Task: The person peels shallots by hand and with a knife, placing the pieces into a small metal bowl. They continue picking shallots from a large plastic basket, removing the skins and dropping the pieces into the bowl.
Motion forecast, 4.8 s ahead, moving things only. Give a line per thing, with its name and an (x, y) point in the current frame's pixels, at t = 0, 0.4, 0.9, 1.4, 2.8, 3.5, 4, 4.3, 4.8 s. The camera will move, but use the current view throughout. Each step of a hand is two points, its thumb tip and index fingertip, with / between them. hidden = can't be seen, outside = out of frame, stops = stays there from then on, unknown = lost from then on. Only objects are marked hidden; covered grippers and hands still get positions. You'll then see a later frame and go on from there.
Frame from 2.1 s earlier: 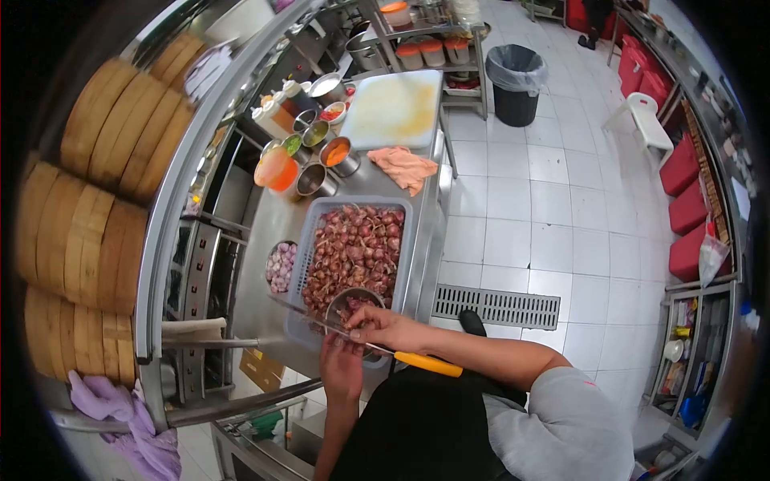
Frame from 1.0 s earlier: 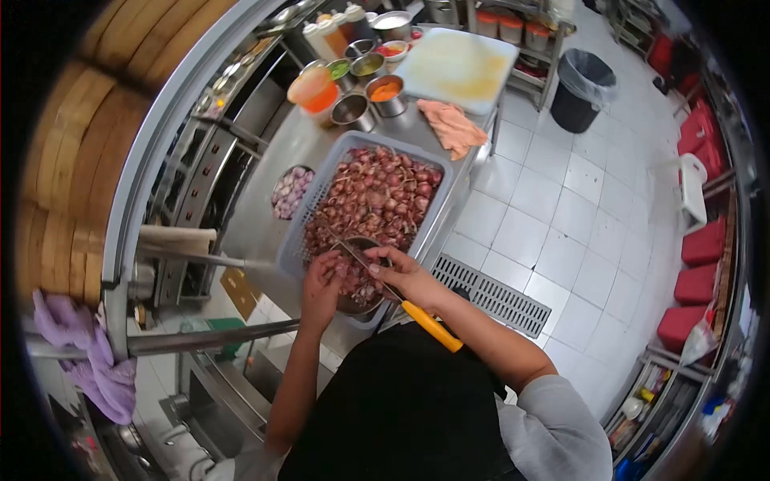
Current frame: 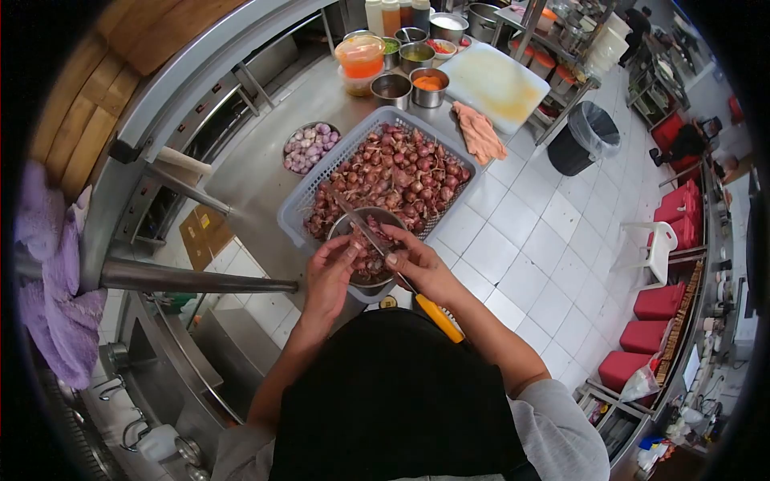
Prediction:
yellow-handled knife: (395, 265) (378, 270) (371, 270) (360, 262) (360, 269) (382, 278) (382, 269) (364, 276) (383, 281)
small red shallot: (356, 244) (355, 256) (351, 263) (355, 265) hidden (352, 253) (348, 252) (339, 264) (348, 258)
left hand: (349, 249)/(352, 239) (355, 254)/(355, 240) (355, 261)/(356, 245) (358, 266)/(358, 252) unknown
right hand: (389, 258)/(382, 232) (381, 281)/(375, 246) (374, 281)/(370, 252) (368, 273)/(373, 258) (363, 284)/(356, 246) (374, 270)/(360, 252) (382, 268)/(371, 241) (370, 292)/(359, 250) (378, 276)/(360, 253)

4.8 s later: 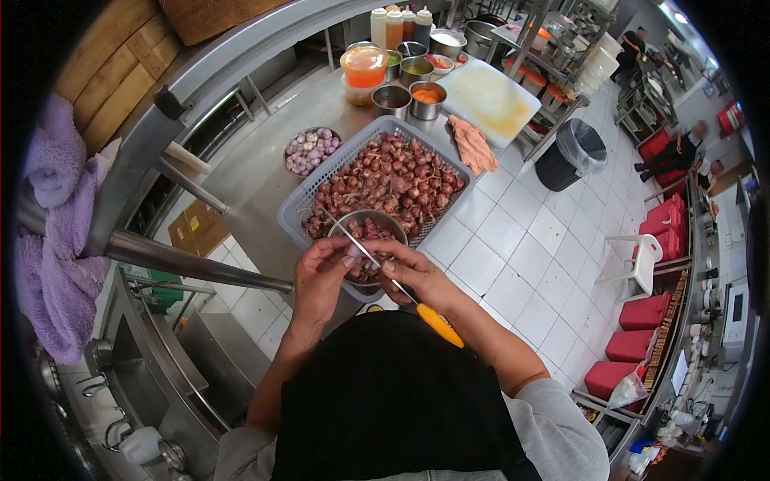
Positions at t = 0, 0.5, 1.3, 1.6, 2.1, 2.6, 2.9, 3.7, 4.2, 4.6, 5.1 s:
yellow-handled knife: (387, 274) (376, 267) (387, 269) (369, 272) (393, 277) (372, 274) (373, 272) (402, 278) (401, 279) (404, 275) (399, 266)
small red shallot: (353, 253) (349, 255) (352, 254) (342, 262) (353, 255) (342, 265) (342, 264) (356, 253) (358, 255) (336, 256) (337, 261)
left hand: (351, 259)/(349, 241) (350, 260)/(350, 238) (349, 260)/(348, 239) (348, 265)/(347, 240) (349, 260)/(350, 241) (351, 261)/(350, 238) (350, 265)/(348, 241) (355, 259)/(352, 239) (353, 260)/(356, 245) (332, 257)/(335, 248) (329, 243)/(345, 257)
right hand: (384, 268)/(365, 247) (384, 275)/(376, 239) (388, 276)/(375, 246) (377, 287)/(366, 245) (389, 269)/(368, 248) (380, 290)/(370, 244) (379, 288)/(367, 251) (398, 269)/(387, 240) (396, 268)/(378, 249) (400, 265)/(389, 249) (401, 266)/(394, 249)

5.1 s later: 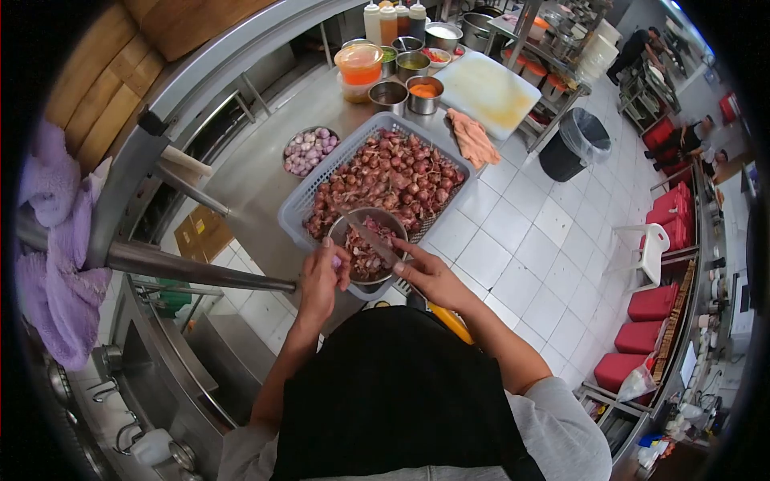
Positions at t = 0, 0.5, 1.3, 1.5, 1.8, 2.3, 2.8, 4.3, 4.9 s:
yellow-handled knife: (398, 263) (380, 282) (388, 292) (389, 289) (394, 270) (442, 257) (476, 271) (466, 275) (371, 258)
small red shallot: (336, 261) (331, 280) (333, 280) (336, 277) (364, 266) (330, 178) (311, 124) hidden hidden
small red shallot: hidden hidden hidden hidden hidden hidden hidden (406, 179) (346, 250)
left hand: (327, 243)/(344, 257) (323, 257)/(332, 276) (325, 259)/(339, 279) (328, 254)/(339, 275) (361, 239)/(367, 262) (375, 192)/(377, 199) (314, 123)/(308, 116) (398, 182)/(402, 174) (354, 243)/(349, 227)
right hand: (399, 263)/(393, 247) (396, 260)/(392, 246) (406, 233)/(402, 219) (406, 249)/(406, 221) (397, 306)/(408, 234) (437, 277)/(440, 256) (465, 291)/(465, 278) (457, 284)/(454, 287) (373, 283)/(372, 236)

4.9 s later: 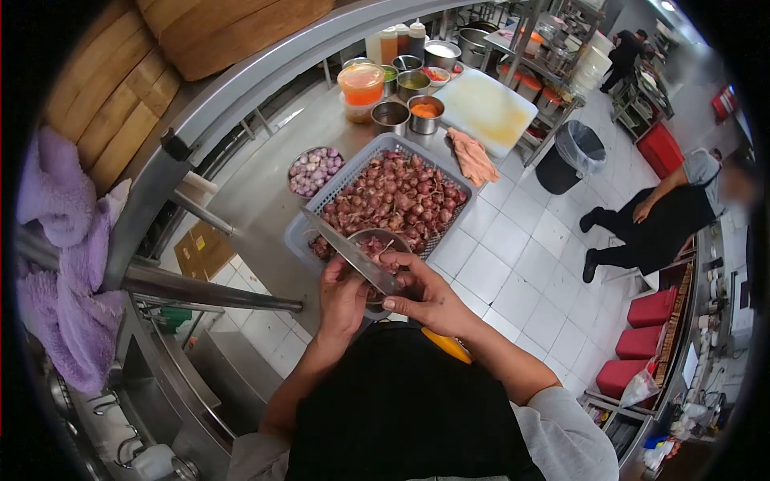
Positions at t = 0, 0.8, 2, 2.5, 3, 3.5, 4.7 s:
yellow-handled knife: (384, 280) (376, 291) (396, 292) (379, 292) (378, 285) (399, 295) (376, 290)
small red shallot: (357, 272) hidden (362, 273) (351, 284) (360, 287) (372, 277) (352, 286)
left hand: (366, 265)/(360, 249) (361, 278)/(358, 262) (352, 275)/(353, 263) (358, 280)/(359, 267) (366, 286)/(368, 275) (364, 281)/(365, 267) (359, 283)/(358, 267)
right hand: (387, 304)/(384, 258) (378, 319)/(379, 273) (391, 288)/(390, 272) (380, 308)/(378, 272) (379, 305)/(385, 282) (390, 279)/(388, 277) (383, 307)/(377, 274)

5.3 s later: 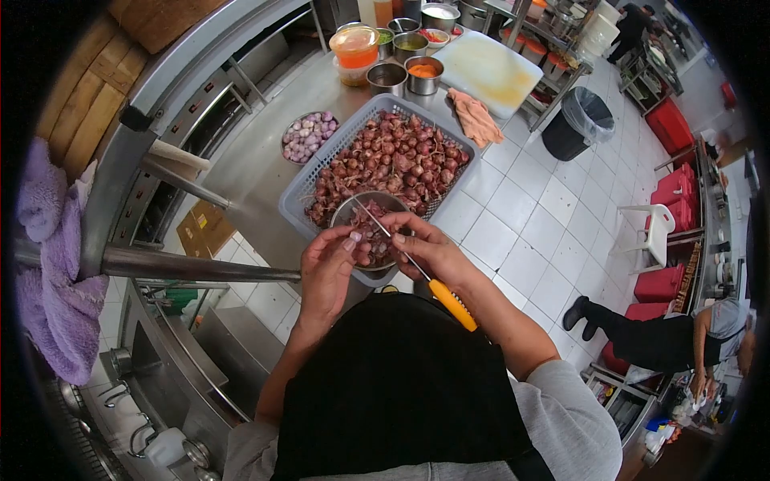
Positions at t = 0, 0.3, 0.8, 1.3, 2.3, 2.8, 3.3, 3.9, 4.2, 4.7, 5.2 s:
yellow-handled knife: (409, 259) (386, 251) (373, 256) (397, 264) (406, 253) (374, 258) (393, 261) (395, 258) (395, 260) (391, 260) (377, 265)
small red shallot: (355, 238) (353, 239) (345, 252) (362, 246) (359, 237) (346, 247) (360, 242) (358, 244) (357, 239) (357, 242) (350, 249)
right hand: (394, 240)/(381, 226) (391, 258)/(377, 226) (379, 275)/(372, 237) (396, 258)/(378, 243) (398, 242)/(387, 220) (382, 271)/(370, 229) (390, 258)/(372, 234) (397, 254)/(373, 238) (394, 256)/(371, 237) (389, 255)/(369, 233) (382, 269)/(363, 238)

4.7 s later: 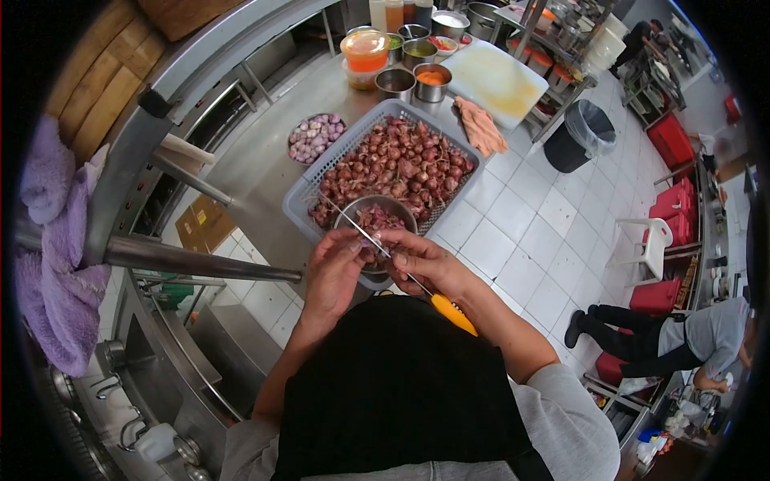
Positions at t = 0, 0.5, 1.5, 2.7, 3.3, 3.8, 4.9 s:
yellow-handled knife: (397, 263) (383, 268) (407, 261) (423, 270) (493, 249) (497, 257) (372, 262)
small red shallot: (363, 244) (356, 251) (357, 244) (325, 119) hidden hidden hidden
left hand: (355, 243)/(355, 230) (350, 247)/(347, 233) (352, 250)/(351, 233) (324, 122)/(325, 114) (396, 136)/(400, 132) (428, 158)/(434, 145) (350, 249)/(346, 223)
right hand: (395, 258)/(375, 236) (388, 272)/(369, 240) (402, 252)/(383, 229) (418, 267)/(406, 240) (503, 247)/(483, 226) (502, 260)/(486, 237) (371, 284)/(371, 237)

